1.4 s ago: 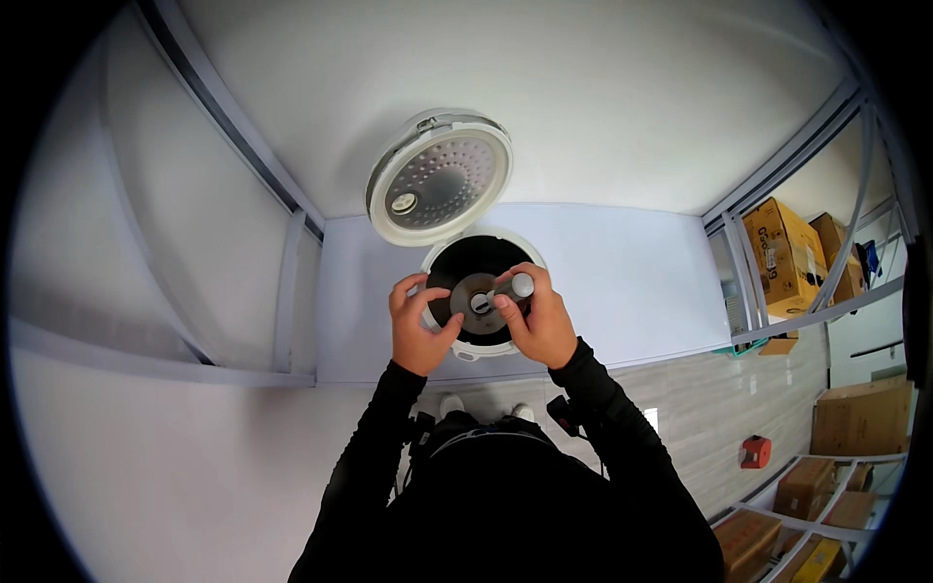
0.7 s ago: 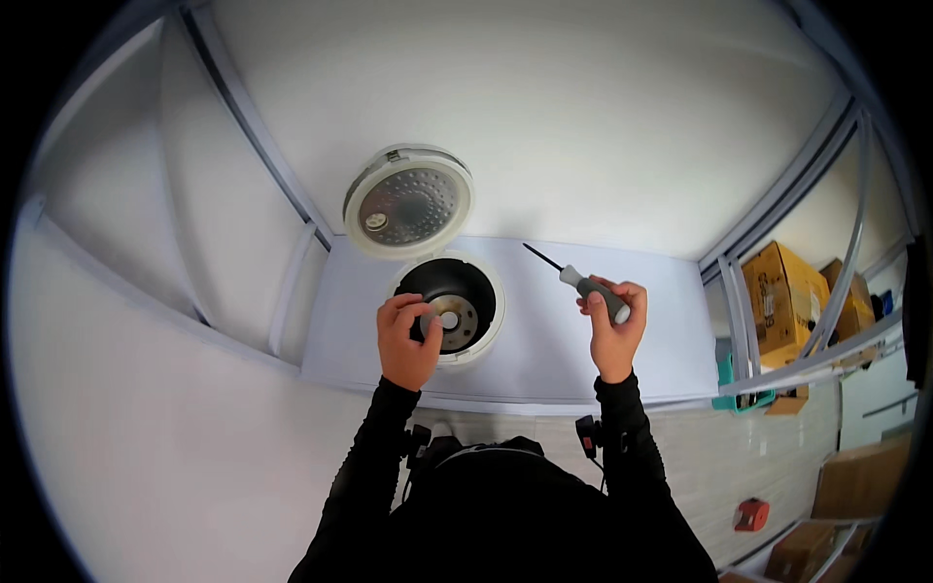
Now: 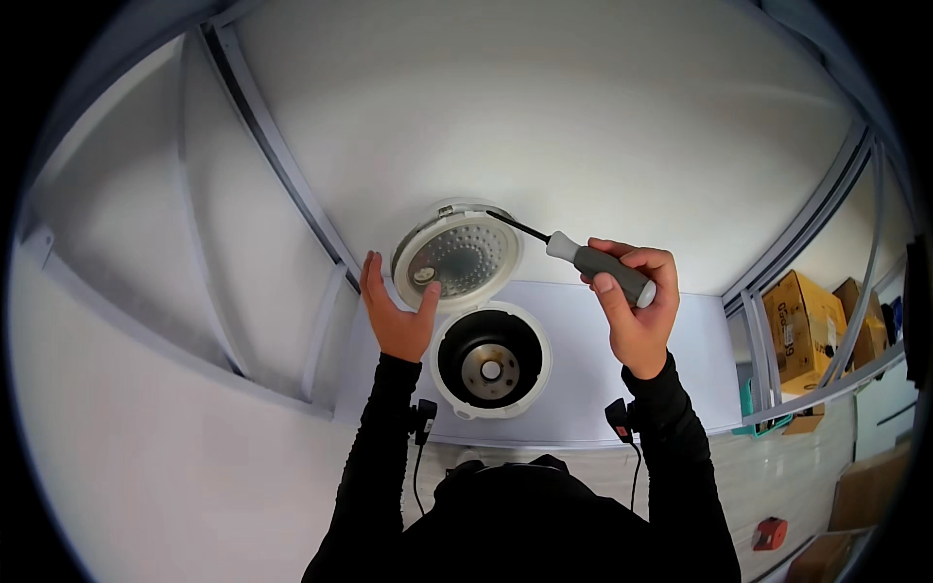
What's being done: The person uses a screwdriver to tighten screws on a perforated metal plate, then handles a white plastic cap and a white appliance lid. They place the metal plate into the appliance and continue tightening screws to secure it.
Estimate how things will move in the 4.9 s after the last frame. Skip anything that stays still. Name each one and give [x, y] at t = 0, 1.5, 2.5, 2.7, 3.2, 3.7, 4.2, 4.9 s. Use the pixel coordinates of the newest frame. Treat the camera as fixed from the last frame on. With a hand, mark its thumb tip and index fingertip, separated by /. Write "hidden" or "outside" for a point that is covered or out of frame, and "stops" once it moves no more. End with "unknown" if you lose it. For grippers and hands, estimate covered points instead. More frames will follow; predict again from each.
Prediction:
grey-handled screwdriver: [574, 254] [531, 200] [575, 216] [571, 221] [573, 254] [621, 287] [646, 339] [667, 405]
perforated metal plate with white rim: [459, 262] [462, 258] [464, 259] [464, 259] [467, 264] [457, 258] [471, 285] [618, 385]
left hand: [432, 285]/[378, 255] [421, 260]/[408, 239] [413, 264]/[404, 240] [413, 263]/[402, 239] [411, 261]/[403, 238] [407, 264]/[403, 245] [414, 286]/[409, 269] [586, 400]/[600, 401]
right hand: [597, 279]/[622, 260] [553, 191]/[587, 174] [596, 202]/[621, 198] [593, 206]/[617, 202] [597, 233]/[608, 236] [654, 273]/[665, 274] [656, 313]/[670, 309] [676, 371]/[655, 348]

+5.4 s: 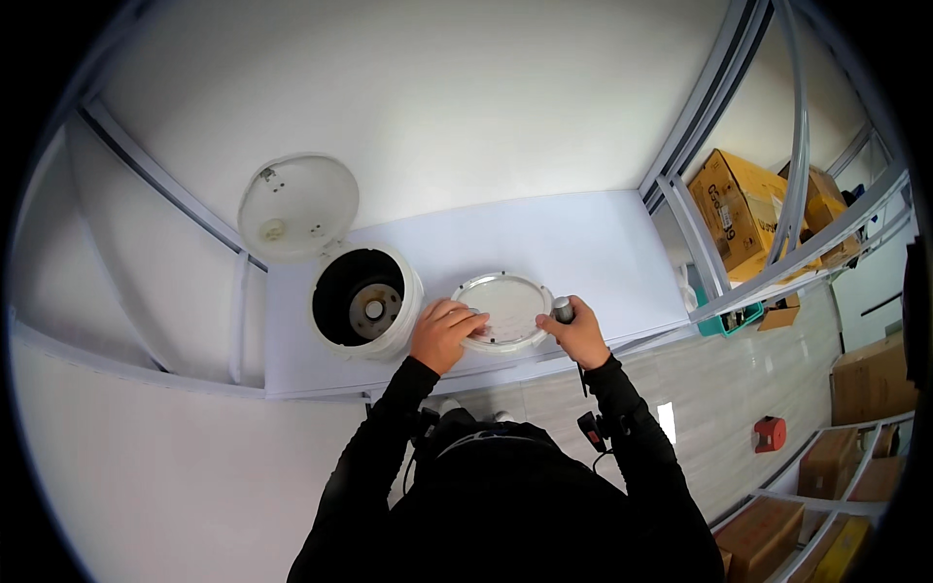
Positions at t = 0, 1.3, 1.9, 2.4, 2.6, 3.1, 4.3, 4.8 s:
grey-handled screwdriver: [567, 321] [533, 315] [547, 329] [542, 328] [537, 329] [534, 326] [529, 326] [522, 331]
perforated metal plate with white rim: [501, 310] [484, 305] stops
left hand: [465, 330]/[483, 318] [488, 350]/[494, 333] [514, 344]/[513, 337] stops
right hand: [538, 318]/[552, 317] [522, 327]/[536, 313] [545, 333]/[562, 307] [542, 330]/[561, 307] [533, 334]/[551, 307] [529, 334]/[541, 307] [538, 331]/[539, 314] [526, 329]/[520, 313]

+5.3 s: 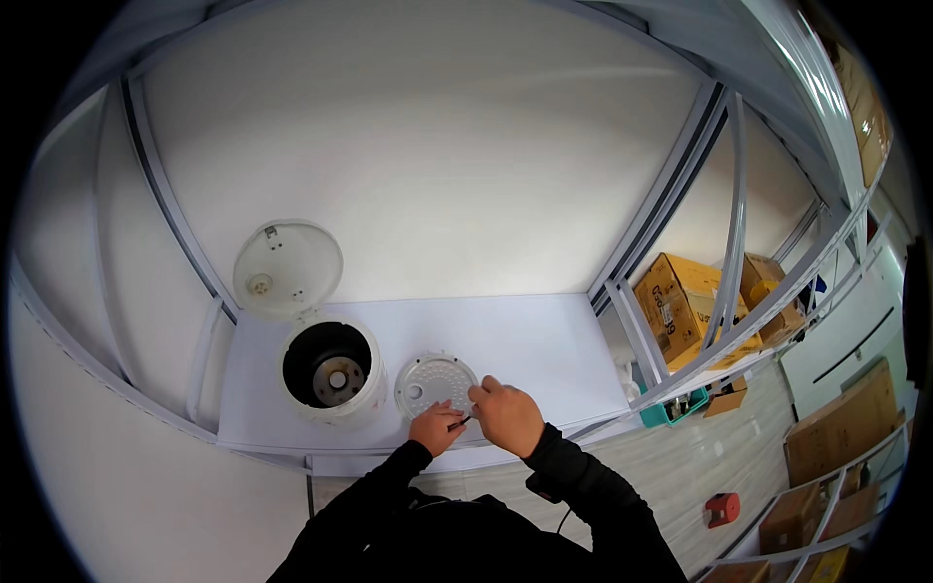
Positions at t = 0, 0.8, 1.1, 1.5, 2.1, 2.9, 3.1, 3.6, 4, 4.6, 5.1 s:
grey-handled screwdriver: [474, 412] [475, 411] [478, 408] [502, 387] [508, 388] [506, 400] [498, 408] [494, 408] [493, 408] [490, 408] [482, 408]
right hand: [483, 414]/[477, 402] [467, 411]/[474, 395] [475, 408]/[480, 393] [511, 381]/[519, 369] [518, 385]/[526, 376] [514, 397]/[518, 388] [504, 405]/[508, 396] [498, 403]/[504, 393] [498, 402]/[505, 393] [494, 401]/[502, 392] [489, 407]/[495, 392]

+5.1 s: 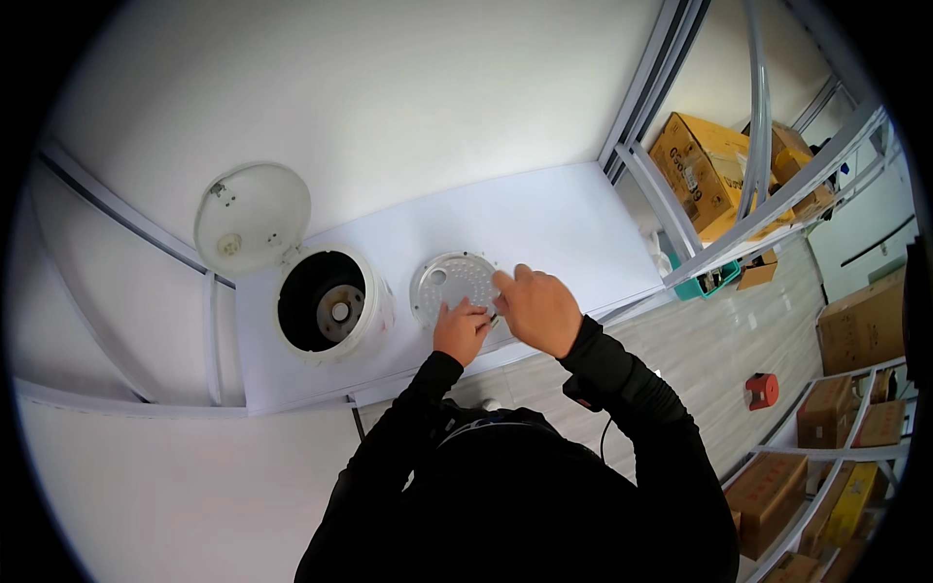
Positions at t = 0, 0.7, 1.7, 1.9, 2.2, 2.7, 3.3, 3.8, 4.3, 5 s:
grey-handled screwdriver: [497, 309] [484, 314] hidden hidden hidden hidden hidden hidden [510, 276] [524, 263]
left hand: [487, 328]/[488, 322] [484, 330]/[487, 324] [486, 319]/[485, 317] [487, 322]/[485, 318] [493, 326]/[494, 303] [494, 324]/[497, 301] [485, 322]/[487, 308] [487, 322]/[492, 295] [484, 314]/[482, 314] [481, 316]/[482, 315]
right hand: [505, 306]/[508, 288] [485, 316]/[486, 298] [486, 314]/[490, 292] [489, 313]/[492, 289] [479, 311]/[478, 285] [480, 299]/[483, 281] [489, 303]/[491, 281] [487, 297]/[484, 272] [523, 268]/[522, 245] [530, 264]/[536, 245]

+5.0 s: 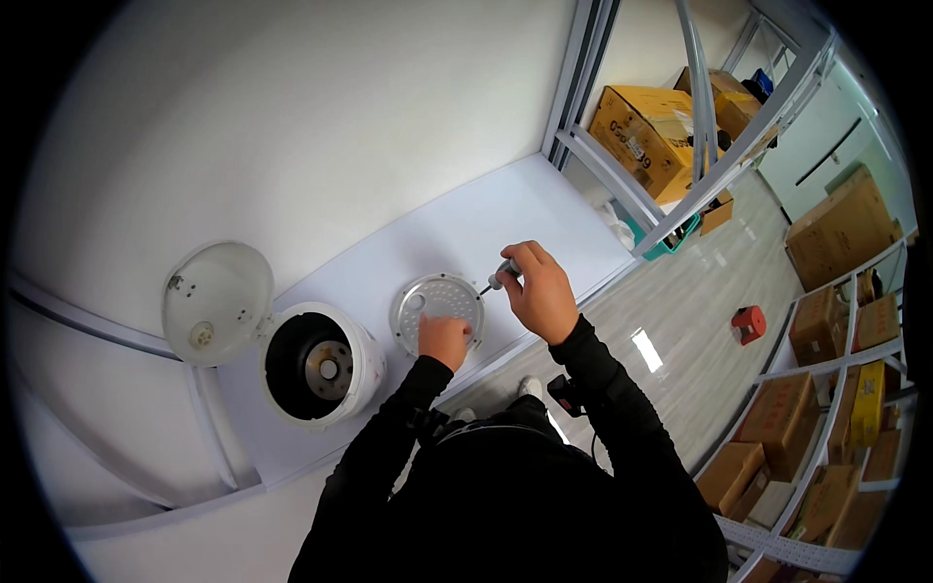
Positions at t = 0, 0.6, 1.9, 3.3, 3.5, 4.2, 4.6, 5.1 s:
grey-handled screwdriver: [499, 278] [495, 279] [490, 277] [484, 282] [479, 287] [481, 278] [476, 259] [482, 241]
left hand: [464, 334]/[466, 333] [476, 323]/[471, 302] [478, 325]/[474, 302] [480, 323]/[475, 302] [480, 317]/[473, 302] [473, 302]/[465, 301] [466, 298]/[461, 301] [463, 303]/[462, 307]
right hand: [504, 278]/[506, 258] [499, 281]/[500, 261] [481, 279]/[501, 260] [490, 280]/[481, 267] [488, 281]/[482, 264] [479, 272]/[470, 261] [475, 247]/[468, 232] [484, 231]/[480, 214]

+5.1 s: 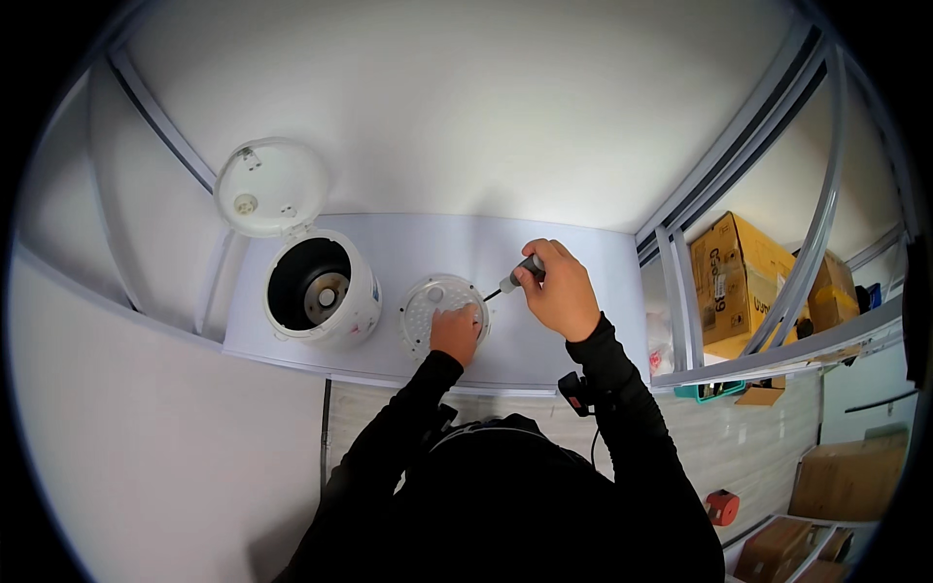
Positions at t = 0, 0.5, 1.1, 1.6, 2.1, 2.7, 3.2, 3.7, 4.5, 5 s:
grey-handled screwdriver: [513, 280] [515, 282] [495, 271] [487, 270] [480, 269] [477, 273] [476, 271] [474, 266] [484, 270] [475, 264]
left hand: [478, 322]/[475, 324] [478, 324]/[476, 328] [473, 318]/[472, 300] [469, 318]/[471, 292] stops
right hand: [521, 272]/[527, 256] [523, 278]/[530, 262] [499, 272]/[506, 254] [490, 270]/[497, 252] [488, 273]/[485, 256] [483, 273]/[488, 260] [474, 265]/[480, 250] [480, 267]/[478, 252] [487, 269]/[492, 249] [479, 262]/[477, 249]

